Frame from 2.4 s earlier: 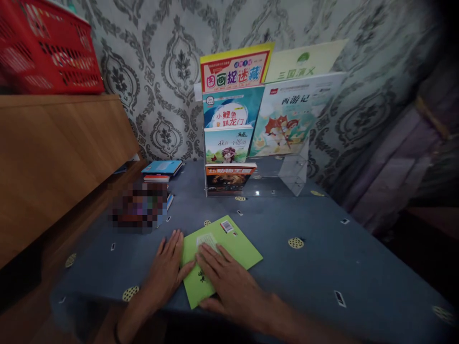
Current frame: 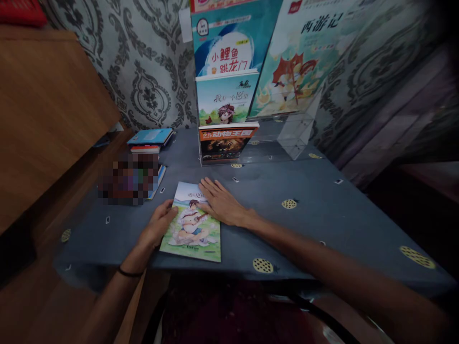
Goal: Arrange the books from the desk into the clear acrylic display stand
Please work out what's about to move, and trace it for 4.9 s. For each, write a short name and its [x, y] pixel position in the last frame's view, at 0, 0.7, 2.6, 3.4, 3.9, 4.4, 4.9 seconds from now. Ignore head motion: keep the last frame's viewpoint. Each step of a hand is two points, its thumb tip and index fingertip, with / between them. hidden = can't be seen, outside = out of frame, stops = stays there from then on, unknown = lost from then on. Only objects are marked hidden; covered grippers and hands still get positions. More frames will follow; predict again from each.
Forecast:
green book with boy playing guitar on cover: [194, 220] [197, 221] [196, 215] [213, 174] [224, 117] [226, 128] [224, 137]
left hand: [183, 206]/[182, 202] [161, 190]/[166, 191] [184, 182]/[184, 191] [187, 164]/[188, 173] [198, 116]/[196, 132] [204, 123]/[201, 136] [204, 127]/[202, 134]
right hand: [195, 204]/[196, 185] [181, 242]/[171, 229] [211, 208]/[216, 190] [230, 175]/[229, 178] [249, 120]/[245, 122] [245, 127]/[242, 129] [243, 136]/[242, 141]

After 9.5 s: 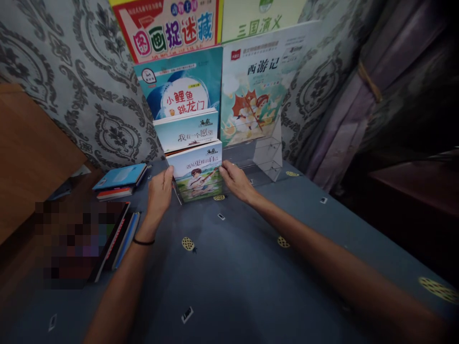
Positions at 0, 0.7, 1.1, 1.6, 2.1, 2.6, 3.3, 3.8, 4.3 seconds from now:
black book with red title band and golden picture: [82, 242] [82, 242] [82, 242] [82, 242] [82, 242] [83, 246] [77, 281] [170, 276] [172, 277]
left hand: [170, 167]/[173, 185] [168, 168]/[170, 187] [169, 167]/[171, 187] [168, 170]/[173, 185] [163, 182]/[169, 191] [112, 237]/[99, 231] [65, 321]/[96, 272] outside/[173, 306] outside/[170, 305]
right hand: [218, 167]/[220, 174] [218, 169]/[218, 176] [221, 169]/[216, 174] [220, 171]/[220, 170] [225, 175]/[226, 171] [221, 200]/[222, 198] [198, 252]/[194, 251] [158, 331]/[145, 298] [165, 267]/[166, 240]

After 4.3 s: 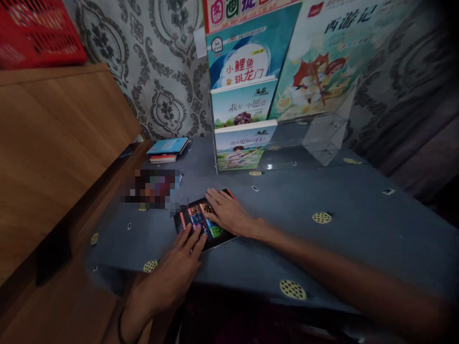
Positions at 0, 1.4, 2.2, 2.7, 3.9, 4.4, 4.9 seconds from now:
black book with red title band and golden picture: [209, 221] [210, 222] [219, 184] [223, 214] [219, 217] [219, 217] [231, 219]
left hand: [193, 259]/[207, 236] [194, 236]/[188, 207] [193, 201]/[201, 198] [205, 241]/[214, 233] [182, 221]/[187, 207] [174, 220]/[180, 211] [184, 238]/[182, 229]
right hand: [204, 214]/[204, 197] [224, 236]/[219, 210] [262, 203]/[250, 189] [206, 245]/[197, 219] [191, 214]/[190, 198] [188, 241]/[181, 224] [237, 203]/[231, 194]

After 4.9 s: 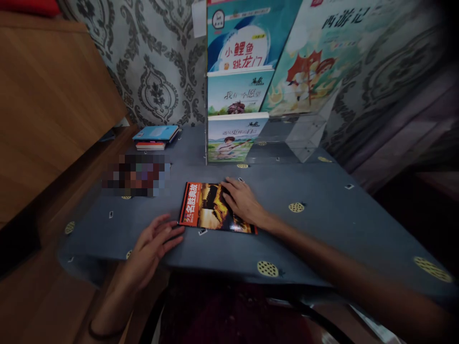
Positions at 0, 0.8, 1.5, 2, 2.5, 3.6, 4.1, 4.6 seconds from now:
black book with red title band and golden picture: [218, 207] [209, 206] [201, 189] [225, 172] [278, 167] [396, 65] [258, 109] [241, 117]
left hand: [171, 224]/[169, 216] [183, 199]/[177, 198] [188, 199]/[186, 195] [201, 166]/[203, 163] [229, 127]/[234, 114] [232, 128]/[236, 123] [224, 124]/[227, 119] [215, 119]/[216, 114]
right hand: [224, 193]/[219, 184] [225, 210]/[217, 201] [221, 175]/[210, 170] [250, 173]/[231, 172] [309, 171]/[284, 170] [420, 90]/[409, 79] [277, 114]/[262, 112] [261, 126]/[249, 129]

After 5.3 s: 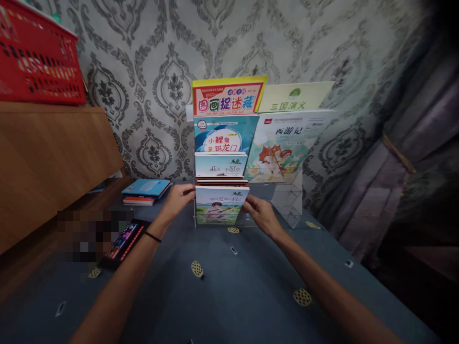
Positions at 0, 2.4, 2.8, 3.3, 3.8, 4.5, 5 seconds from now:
black book with colorful pictures on back cover: [108, 240] [108, 240] [108, 240] [108, 240] [108, 240] [105, 245] [95, 299]
left hand: [199, 192]/[202, 194] [192, 191]/[198, 174] [192, 190]/[198, 175] [189, 190]/[195, 179] [192, 190]/[198, 186] [136, 234]/[130, 222] [137, 288]/[128, 256]
right hand: [240, 201]/[234, 202] [244, 201]/[243, 182] [240, 201]/[236, 177] [241, 197]/[239, 177] [240, 198]/[241, 177] [218, 218]/[207, 197] [177, 299]/[163, 285]

